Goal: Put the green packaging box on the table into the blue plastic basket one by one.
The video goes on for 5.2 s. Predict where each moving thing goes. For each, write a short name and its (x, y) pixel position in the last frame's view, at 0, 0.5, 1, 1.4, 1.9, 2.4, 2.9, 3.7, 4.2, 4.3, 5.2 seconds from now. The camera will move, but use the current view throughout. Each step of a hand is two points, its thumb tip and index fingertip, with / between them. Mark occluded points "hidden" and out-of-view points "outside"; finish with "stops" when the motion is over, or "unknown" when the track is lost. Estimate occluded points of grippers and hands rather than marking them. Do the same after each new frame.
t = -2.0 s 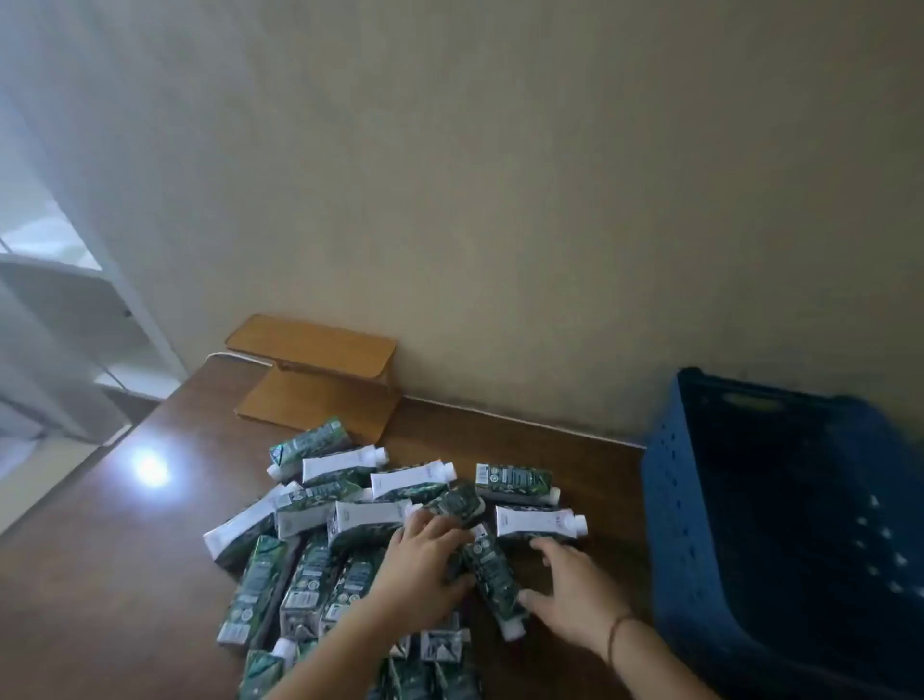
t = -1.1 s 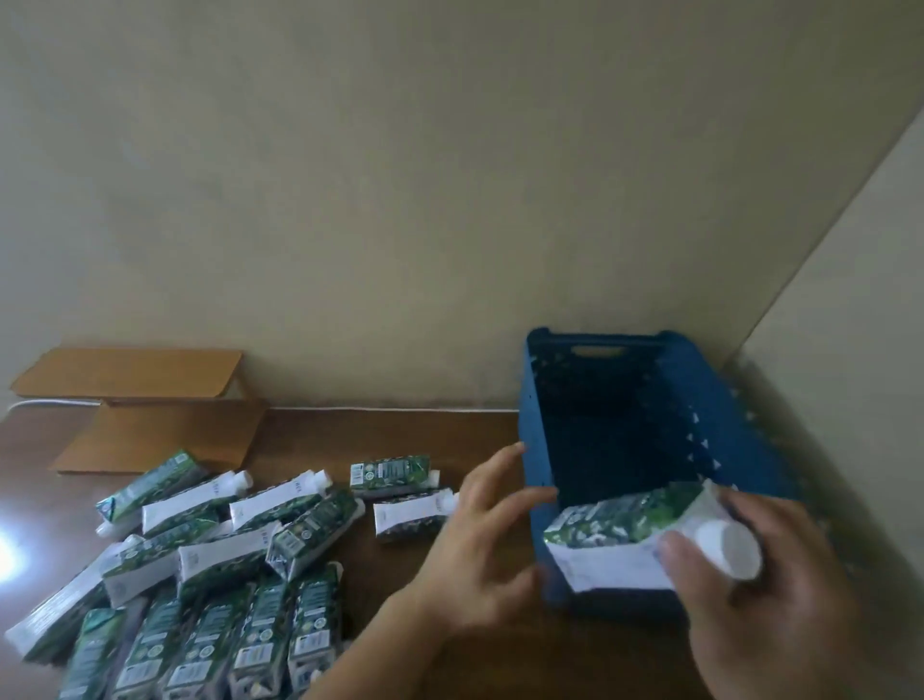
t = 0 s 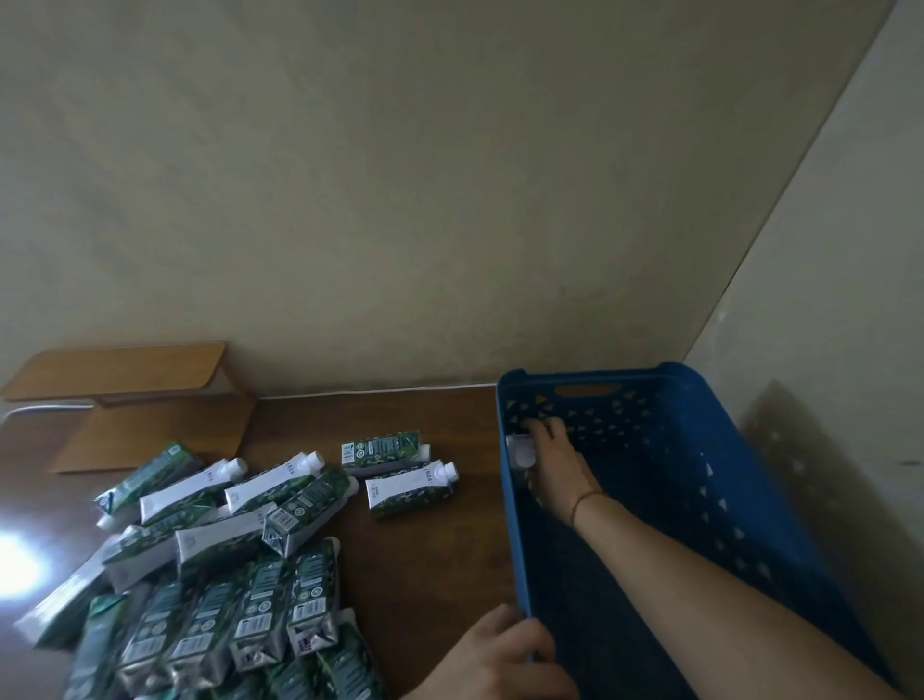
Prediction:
green carton with white cap: (521, 455) (522, 448) (518, 432) stops
green carton with white cap: (313, 595) (313, 595) (303, 576) (304, 587) (323, 526) (575, 417) (534, 477) (525, 464) stops
green carton with white cap: (410, 488) (410, 488) (410, 488) (410, 488) (410, 488) (410, 488) (410, 488) (410, 488) (421, 482) (422, 481) (484, 426)
left hand: (529, 631)/(538, 636) outside/(558, 686) (379, 622)/(374, 586) (328, 617)/(301, 564) (254, 530)/(276, 518) (503, 486)/(487, 447) (529, 509)/(512, 463) (521, 498)/(506, 459) (424, 515)/(407, 461) (417, 515)/(404, 456) (484, 460)/(458, 417)
right hand: (536, 477)/(526, 429) (533, 462)/(521, 418) (400, 473)/(378, 453) (344, 549)/(346, 548) (319, 469)/(345, 494) (588, 384)/(620, 363) (534, 498)/(551, 423) (511, 490)/(521, 444) (540, 443)/(519, 431) (486, 467)/(466, 460) (495, 400)/(501, 394)

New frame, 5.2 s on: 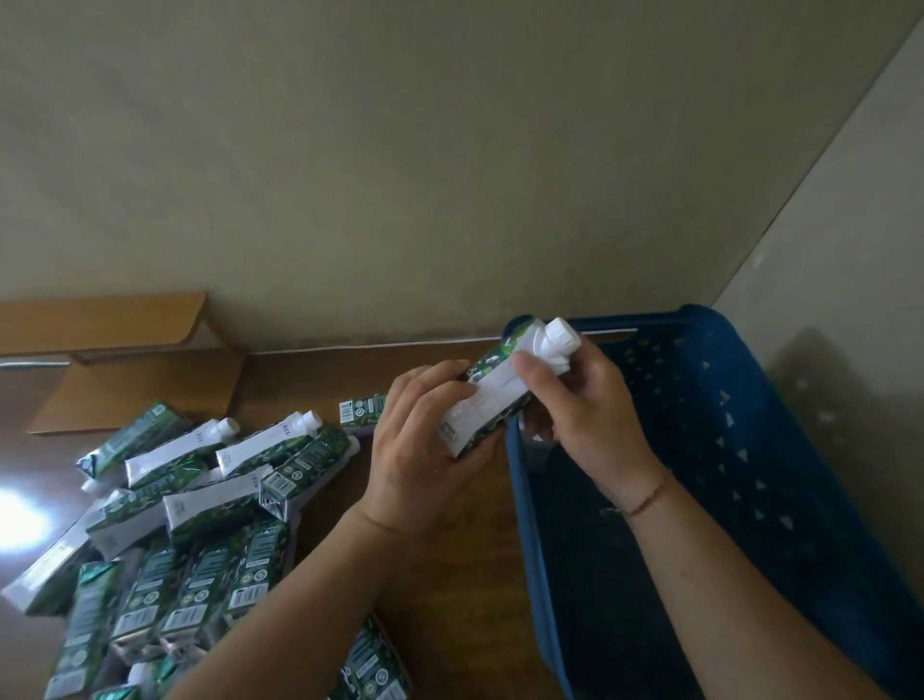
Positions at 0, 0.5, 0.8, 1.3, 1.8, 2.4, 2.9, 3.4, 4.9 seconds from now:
green carton with white cap: (501, 387) (603, 426) (606, 444) (544, 470) stops
green carton with white cap: (374, 664) (374, 664) (374, 664) (374, 664) (374, 664) (374, 664) outside (366, 603) (545, 516)
left hand: (498, 425)/(469, 377) (534, 452)/(516, 394) (534, 451)/(514, 392) (535, 452)/(513, 393) (503, 484)/(505, 454) outside/(400, 629) (363, 687)/(428, 645) (382, 609)/(401, 599) (475, 580)/(456, 548)
right hand: (513, 357)/(518, 350) (593, 421)/(606, 392) (599, 449)/(604, 411) (529, 493)/(535, 424) (553, 510)/(544, 440) (358, 578)/(336, 544) (398, 579)/(386, 547) (367, 532)/(385, 476) (529, 557)/(538, 454)

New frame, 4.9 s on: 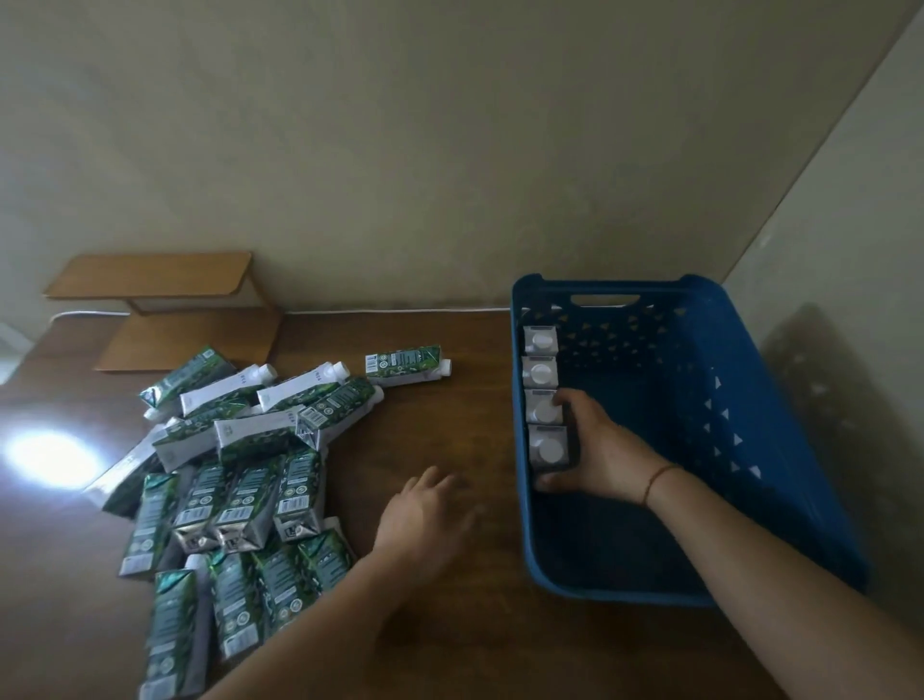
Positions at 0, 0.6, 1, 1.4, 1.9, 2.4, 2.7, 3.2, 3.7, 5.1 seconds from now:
green carton with white cap: (329, 557) (304, 576) (353, 570) (386, 466) (595, 438) (545, 481) stops
green carton with white cap: (338, 411) (338, 411) (338, 411) (338, 411) (338, 411) (338, 411) (364, 434) (396, 414) (500, 332) (578, 337)
left hand: (484, 502)/(469, 480) (373, 600)/(355, 523) (393, 583)/(372, 520) (421, 484)/(383, 438) (535, 418)/(525, 377) (532, 422)/(521, 381) (454, 437)/(421, 394) (402, 442)/(381, 394) (494, 378)/(501, 308) (447, 380)/(431, 330)
right hand: (533, 482)/(546, 400) (371, 549)/(354, 505) (436, 532)/(393, 487) (399, 498)/(388, 432) (589, 464)/(598, 394) (534, 492)/(528, 436) (539, 518)/(549, 465) (554, 454)/(569, 436) (502, 348)/(518, 278) (618, 367)/(606, 347)

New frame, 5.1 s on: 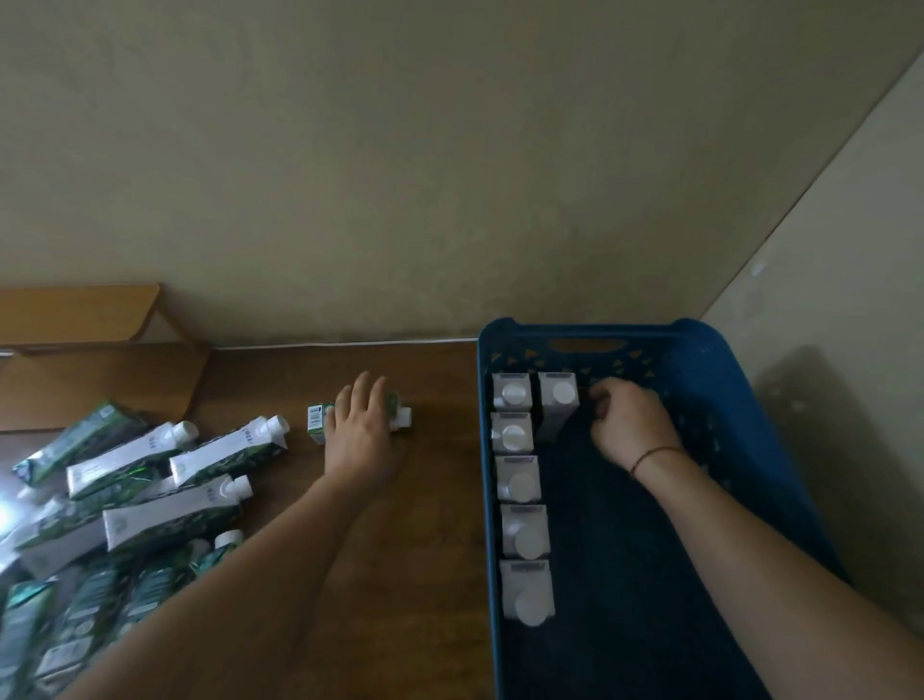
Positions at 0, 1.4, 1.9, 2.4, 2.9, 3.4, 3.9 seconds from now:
green carton with white cap: (357, 419) (556, 432) stops
green carton with white cap: (214, 556) (214, 556) (214, 556) (205, 585) (264, 504) (598, 454) (566, 477)
left hand: (402, 436)/(381, 375) (496, 433)/(503, 411) (377, 552)/(370, 508) (275, 621)/(282, 563) (299, 548)/(275, 520) (521, 484)/(494, 422) (490, 470)/(483, 429)
right hand: (600, 421)/(586, 395) (532, 447)/(569, 394) (546, 405)/(529, 358) (292, 546)/(274, 504) (265, 435)/(283, 431) (578, 435)/(597, 385) (561, 502)/(575, 465)

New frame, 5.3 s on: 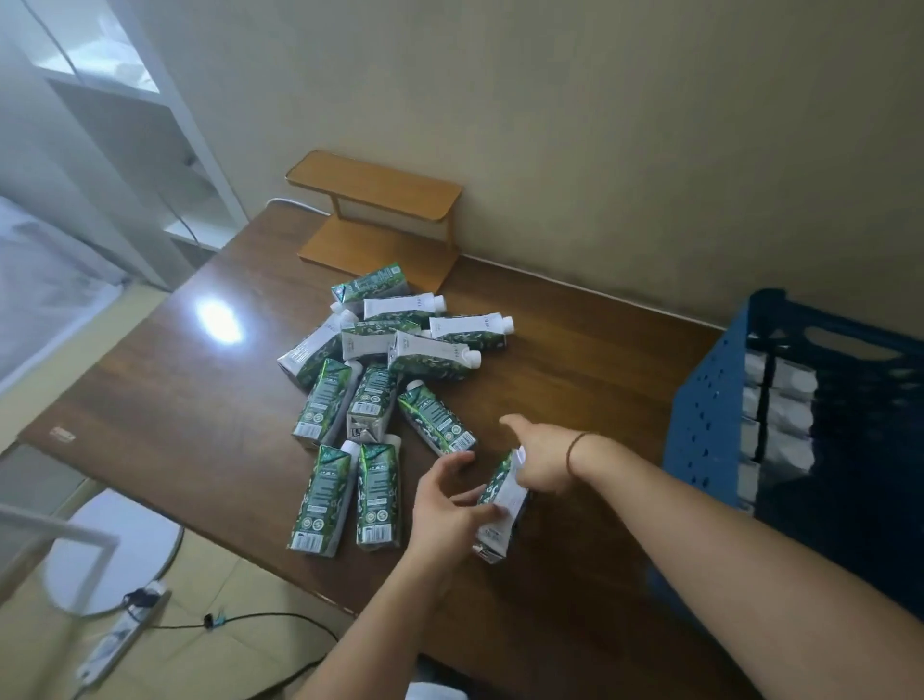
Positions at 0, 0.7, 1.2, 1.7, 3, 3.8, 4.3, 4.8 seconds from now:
green carton with white cap: (500, 505) (915, 370) (821, 488) (771, 496) (788, 489) stops
green carton with white cap: (436, 419) (436, 419) (436, 419) (436, 419) (810, 412) (742, 539) (763, 539) (791, 540)
left hand: (505, 513)/(479, 455) (715, 384)/(698, 349) (761, 420)/(746, 380) (624, 434)/(603, 400) (632, 369)/(666, 365) (764, 437)/(734, 405) (468, 383)/(472, 338) (444, 376)/(452, 332)
right hand: (518, 478)/(499, 417) outside (803, 501)/(817, 450) (759, 526)/(775, 468) outside (786, 548)/(748, 493) unknown

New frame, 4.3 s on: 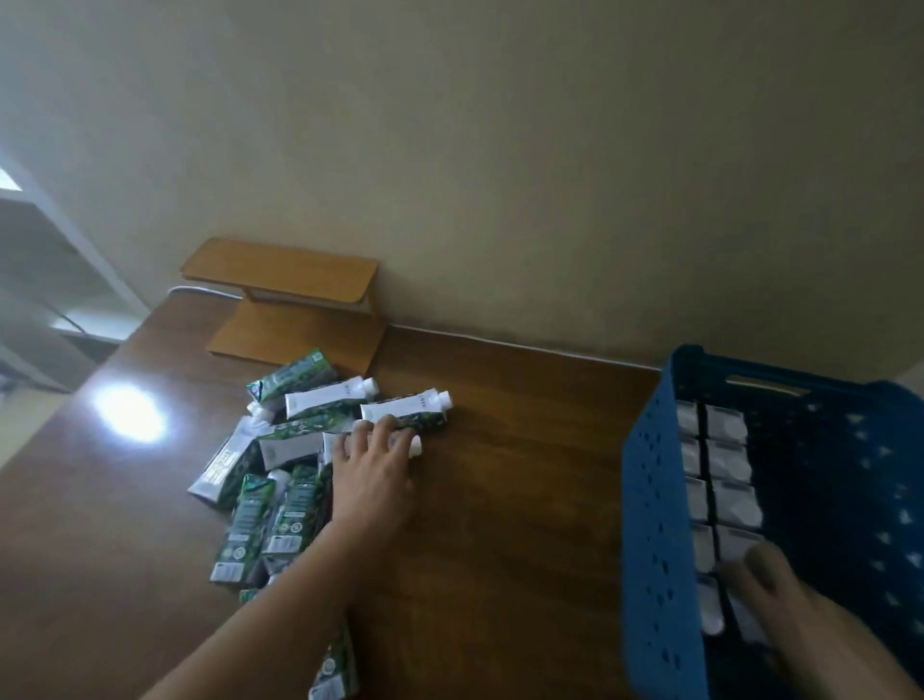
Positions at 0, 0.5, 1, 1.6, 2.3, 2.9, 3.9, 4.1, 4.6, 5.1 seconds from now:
green carton with white cap: (735, 605) (762, 616) (762, 616) (762, 616) (762, 616) (762, 616) (762, 616) (762, 616) (762, 616) hidden
green carton with white cap: (370, 447) (376, 451) (440, 444) (840, 437) (767, 430) stops
green carton with white cap: (406, 410) (406, 410) (406, 410) (406, 410) (406, 410) (421, 407) (849, 417) (855, 480) (794, 482) (800, 486)
left hand: (412, 478)/(411, 427) (386, 472)/(389, 420) (448, 466)/(429, 426) (736, 426)/(684, 392) (706, 438)/(673, 423) (418, 434)/(400, 383) (671, 429)/(650, 389) (737, 456)/(680, 410) (706, 451)/(672, 412) (499, 553)/(486, 524)

